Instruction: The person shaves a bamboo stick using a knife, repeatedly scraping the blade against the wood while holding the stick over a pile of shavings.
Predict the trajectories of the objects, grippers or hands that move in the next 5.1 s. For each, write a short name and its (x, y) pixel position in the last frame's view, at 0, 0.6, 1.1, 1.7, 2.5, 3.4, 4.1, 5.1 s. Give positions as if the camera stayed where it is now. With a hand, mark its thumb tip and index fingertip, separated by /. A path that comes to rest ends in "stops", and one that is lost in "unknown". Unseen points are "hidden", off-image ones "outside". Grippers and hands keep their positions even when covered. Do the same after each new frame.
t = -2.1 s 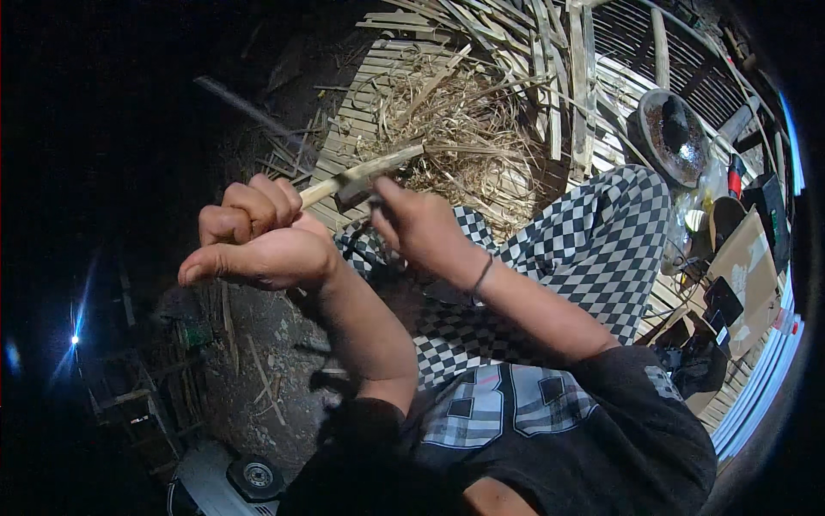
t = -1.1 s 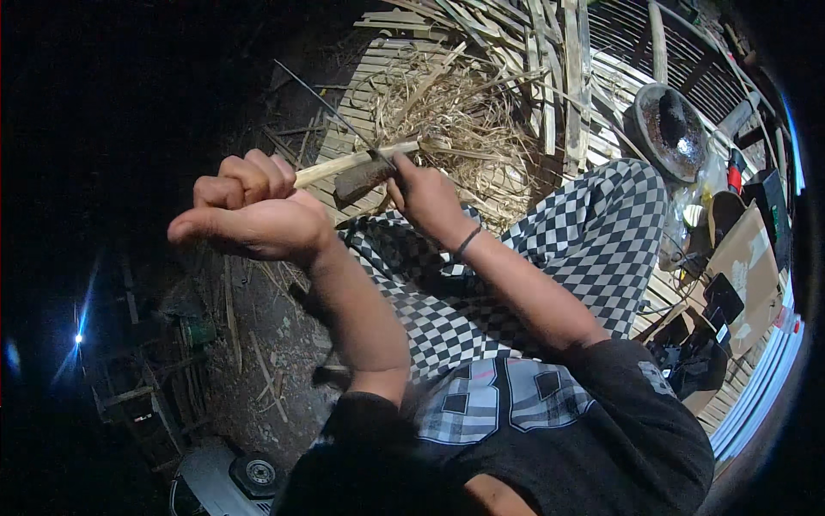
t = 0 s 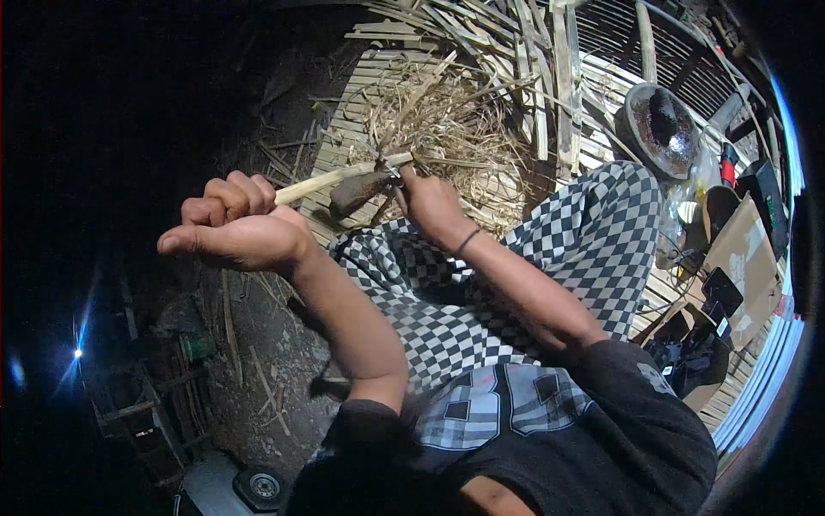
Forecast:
bamboo stick: (313, 184) (299, 178) (287, 176) (303, 173) (301, 175) (302, 178) stops
long-bladed knife: (367, 142) (357, 142) (404, 139) (364, 132) (344, 130) (269, 159) (301, 151) (293, 147)
left hand: (160, 249)/(222, 217) (143, 231)/(203, 205) (137, 241)/(196, 216) (143, 245)/(209, 210) (144, 254)/(208, 215) (144, 258)/(208, 215) stops
right hand: (400, 188)/(406, 177) (404, 190)/(410, 179) (423, 181)/(432, 176) (400, 186)/(406, 177) (386, 193)/(393, 180) (360, 213)/(362, 194) (364, 209)/(368, 189) (372, 199)/(371, 177)

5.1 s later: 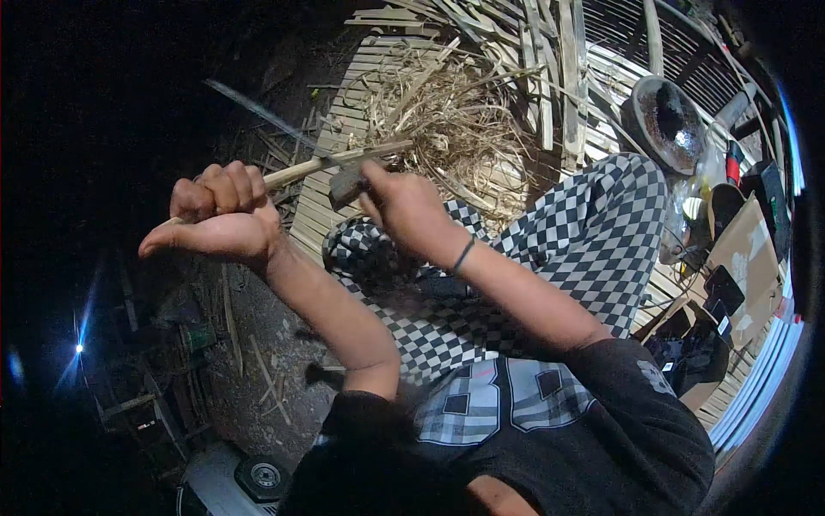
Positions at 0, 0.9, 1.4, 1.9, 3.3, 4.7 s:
bamboo stick: (302, 169) (294, 149) (295, 108) (317, 70) (273, 211) (258, 183)
long-bladed knife: (294, 134) (361, 128) (406, 125) (408, 125) (304, 161) (319, 142)
left hand: (141, 254)/(206, 209) (127, 201)/(190, 176) (141, 82)/(193, 81) (195, 4)/(227, 6) (189, 257)/(229, 227) (182, 188)/(214, 178)
right hand: (374, 187)/(373, 165) (417, 175)/(417, 162) (423, 164)/(436, 162) (418, 161)/(431, 158) (374, 212)/(381, 196) (366, 188)/(372, 173)

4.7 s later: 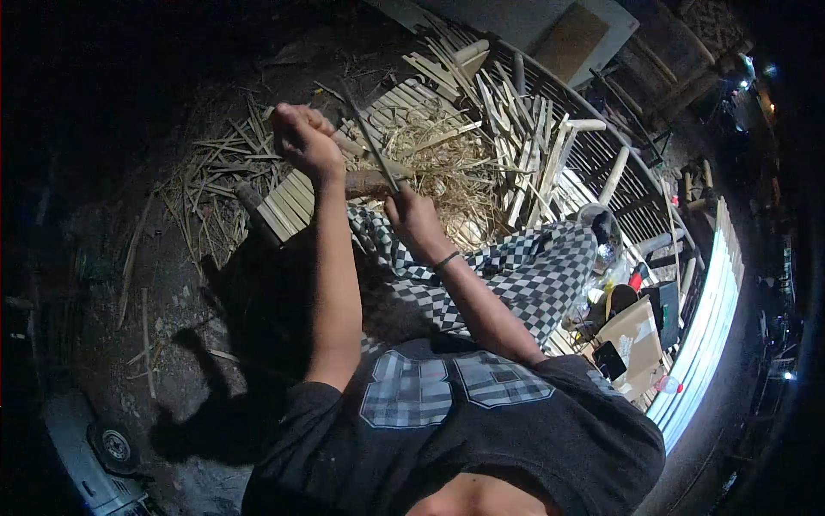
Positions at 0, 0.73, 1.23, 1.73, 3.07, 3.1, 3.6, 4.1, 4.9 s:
bamboo stick: (351, 146) (349, 138) (356, 116) (348, 109) (383, 87) (384, 95) (363, 171) (359, 166) (364, 145)
long-bladed knife: (371, 142) (397, 162) (418, 165) (360, 115) (423, 168) (422, 162) (385, 158) (388, 165) (408, 170)
left hand: (281, 101)/(308, 115) (261, 99)/(291, 120) (276, 44)/(293, 66) (272, 39)/(288, 49) (340, 5)/(359, 20) (325, 9)/(346, 28) (255, 160)/(288, 191) (245, 147)/(278, 179) (254, 107)/(285, 142)
right hand: (390, 196)/(396, 187) (403, 191)/(409, 187) (418, 197)/(423, 195) (372, 167)/(382, 165) (427, 217)/(433, 219) (426, 216)/(432, 217) (398, 214)/(403, 203) (398, 208)/(404, 199) (415, 205)/(422, 204)

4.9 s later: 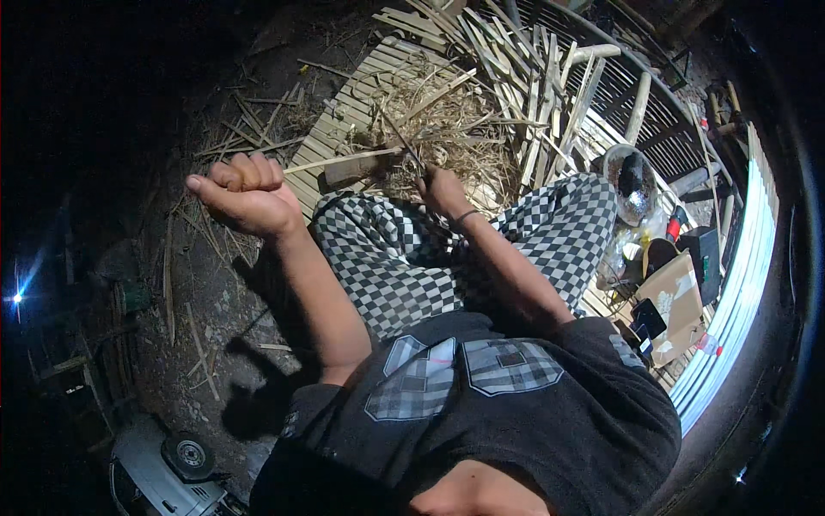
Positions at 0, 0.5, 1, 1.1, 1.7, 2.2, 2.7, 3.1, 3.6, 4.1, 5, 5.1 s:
bamboo stick: (316, 164) (308, 165) (317, 165) (314, 168) (314, 160) (316, 170) (317, 182) (318, 182) (320, 180) (318, 177) stops
long-bladed knife: (404, 142) (399, 146) (370, 138) (335, 135) (410, 142) (413, 150) (355, 152) (365, 151) (381, 156) (393, 147) (416, 152) (407, 151)
left hand: (184, 180)/(233, 192) (188, 202)/(240, 183) (191, 199)/(239, 189) (189, 200)/(237, 189) (181, 195)/(227, 187) (182, 201)/(235, 207) (200, 201)/(242, 226) (199, 202)/(239, 226) (201, 194)/(239, 221) (198, 190)/(236, 216) (201, 182)/(239, 210) (200, 189)/(239, 217)
right hand: (418, 178)/(427, 175) (416, 181)/(422, 176) (396, 181)/(397, 167) (388, 187)/(390, 176) (423, 178)/(429, 175) (425, 185)/(433, 180) (388, 192)/(389, 181) (392, 193)/(392, 178) (409, 186)/(407, 179) (409, 181)/(408, 174) (430, 178)/(430, 171) (424, 180)/(423, 171)

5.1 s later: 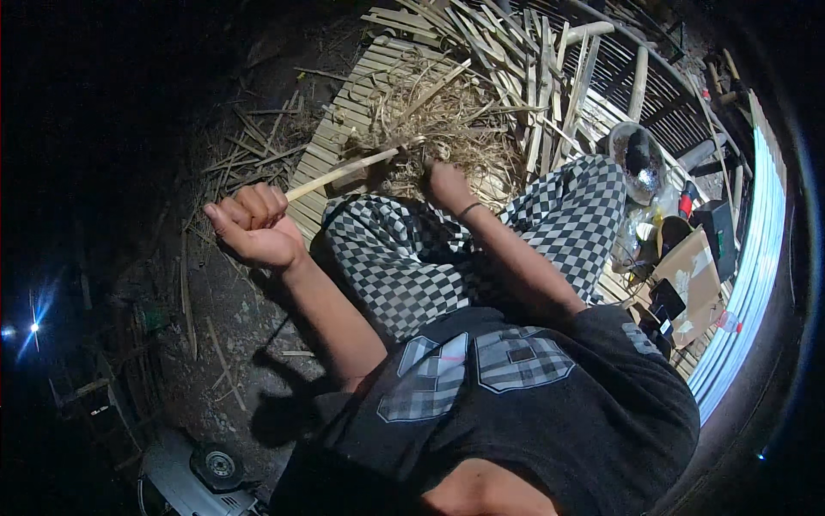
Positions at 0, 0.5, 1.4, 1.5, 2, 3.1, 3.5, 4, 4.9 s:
bamboo stick: (322, 179) (329, 185) (334, 184) (330, 184) (334, 184) (325, 185) (320, 186) (329, 186) (338, 185)
long-bladed knife: (411, 147) (374, 144) (301, 151) (323, 141) (306, 150) (375, 150) (382, 152) (386, 151) (421, 141)
left hand: (204, 206)/(245, 229) (212, 223)/(269, 228) (216, 219)/(269, 223) (210, 219)/(263, 224) (216, 216)/(270, 221) (205, 219)/(257, 227) (202, 215)/(250, 224) (212, 221)/(261, 231) (216, 245)/(277, 238)
right hand: (431, 175)/(430, 166) (410, 189)/(416, 180) (376, 205)/(379, 186) (375, 201)/(377, 180) (381, 199)/(382, 181) (400, 179)/(396, 167) (413, 175)/(404, 162) (420, 173)/(415, 167) (436, 176)/(441, 170)

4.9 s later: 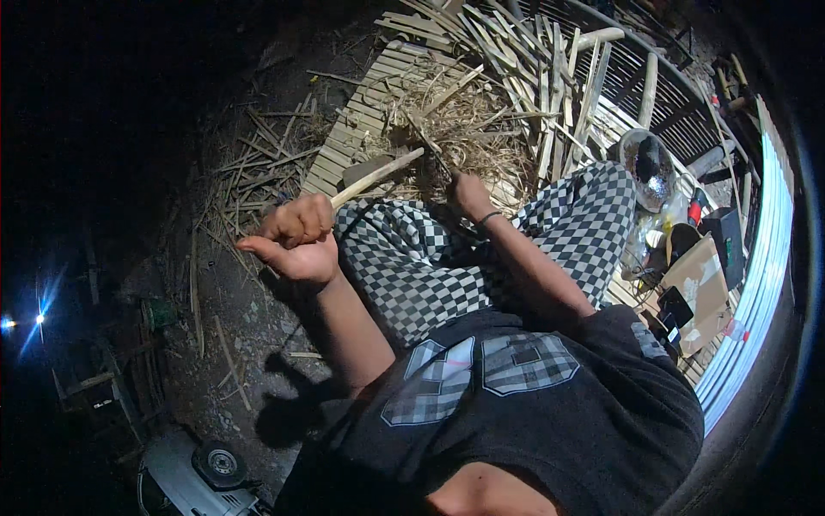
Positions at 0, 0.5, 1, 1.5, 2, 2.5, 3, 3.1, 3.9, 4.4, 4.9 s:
long-bladed knife: (431, 147) (357, 144) (350, 163) (321, 157) (386, 161) (417, 146) (427, 147) (404, 157) (422, 152) (371, 157) (373, 145)
left hand: (231, 246)/(290, 241) (236, 239)/(294, 237) (225, 238)/(279, 235) (224, 238)/(280, 239) (226, 230)/(282, 234) (222, 223)/(275, 228) (222, 229)/(275, 232) (225, 228)/(277, 232) (229, 251)/(283, 235) (244, 240)/(307, 218) (228, 251)/(289, 228)
right hand: (446, 182)/(451, 176) (398, 200)/(400, 182) (399, 201)/(398, 190) (396, 197)/(393, 185) (419, 186)/(414, 175) (434, 180)/(431, 171) (437, 180)/(438, 174) (435, 183)/(434, 177) (441, 184)/(451, 185) (412, 191)/(417, 191) (410, 187)/(414, 185)

